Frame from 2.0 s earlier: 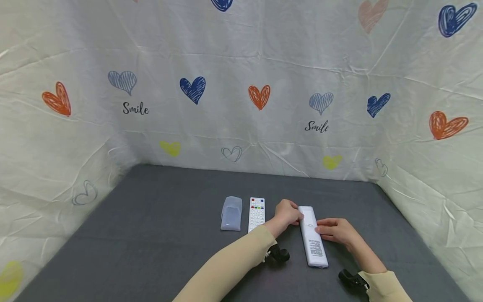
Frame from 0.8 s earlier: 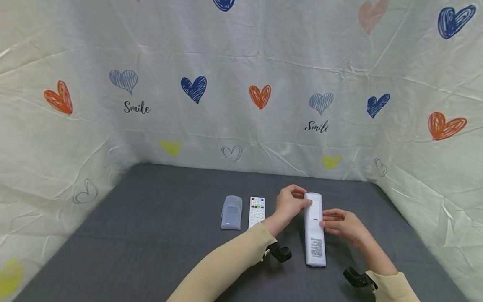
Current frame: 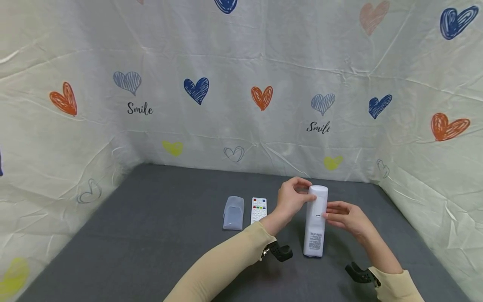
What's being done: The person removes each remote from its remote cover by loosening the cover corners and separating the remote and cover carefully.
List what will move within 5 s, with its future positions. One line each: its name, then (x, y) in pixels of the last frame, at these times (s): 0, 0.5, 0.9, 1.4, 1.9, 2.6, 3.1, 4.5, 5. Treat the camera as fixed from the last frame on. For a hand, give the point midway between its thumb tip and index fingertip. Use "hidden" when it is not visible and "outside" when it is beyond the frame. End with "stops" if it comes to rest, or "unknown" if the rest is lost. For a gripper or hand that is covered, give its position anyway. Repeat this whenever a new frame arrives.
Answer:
right hand: (307, 206) (308, 197) (310, 190) (308, 193) (311, 195) (310, 193) stops

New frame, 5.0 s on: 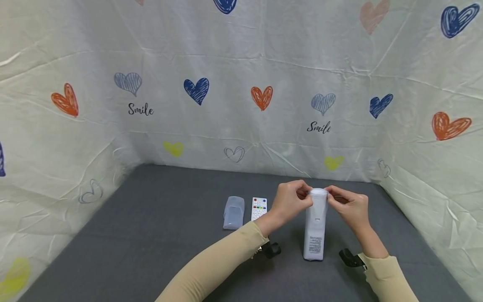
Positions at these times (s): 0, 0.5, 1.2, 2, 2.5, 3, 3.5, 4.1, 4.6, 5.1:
white remote control: (315, 225) (315, 229) (314, 232) (313, 234) (314, 230) (314, 224) (317, 210) (319, 219) stops
translucent silicone remote cover: (315, 226) (315, 230) (314, 233) (313, 235) (314, 231) (314, 224) (317, 210) (318, 220) (319, 222) (318, 227)
left hand: (295, 192) (294, 192) (295, 192) (292, 193) (293, 191) (293, 187) (296, 183) (296, 190) (297, 195) (295, 207)
right hand: (311, 191) (312, 193) (312, 194) (311, 194) (312, 193) (312, 189) (315, 184) (315, 192) (315, 196) (313, 206)

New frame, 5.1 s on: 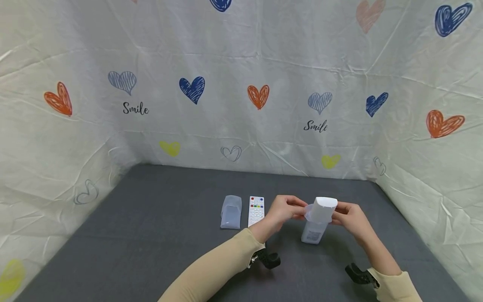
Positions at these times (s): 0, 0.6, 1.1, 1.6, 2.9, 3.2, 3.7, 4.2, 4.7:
left hand: (291, 205) (292, 209) (291, 213) (290, 216) (287, 224) stops
right hand: (310, 205) (310, 210) (308, 212) (308, 216) (306, 223) (305, 226) (305, 224) (306, 222) (313, 205)

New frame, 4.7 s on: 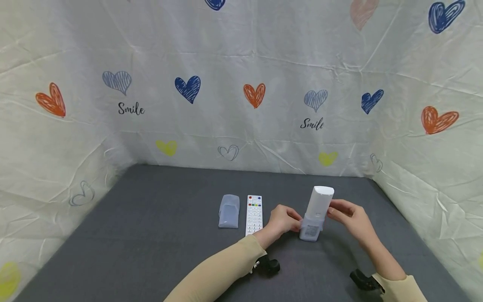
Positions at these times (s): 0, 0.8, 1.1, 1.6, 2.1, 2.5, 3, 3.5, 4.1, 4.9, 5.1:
right hand: (310, 203) (307, 191) (307, 191) (311, 190) (311, 187) (310, 187) (310, 187) (310, 186) (313, 186) (320, 186) (322, 186)

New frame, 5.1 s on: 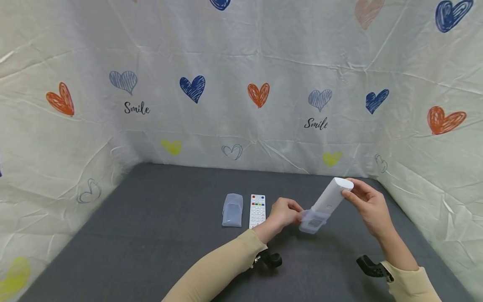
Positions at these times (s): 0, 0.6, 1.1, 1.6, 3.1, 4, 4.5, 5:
white remote control: (325, 206) (328, 205) (329, 208) (331, 214) (326, 226) stops
translucent silicone remote cover: (312, 221) (308, 215) (305, 213) (304, 210) (305, 205) (303, 201) stops
left hand: (287, 214) (284, 208) (281, 205) (279, 201) (279, 193) (276, 188) (275, 186) (272, 184)
right hand: (325, 186) (332, 191) (334, 199) (336, 204) (326, 232) stops

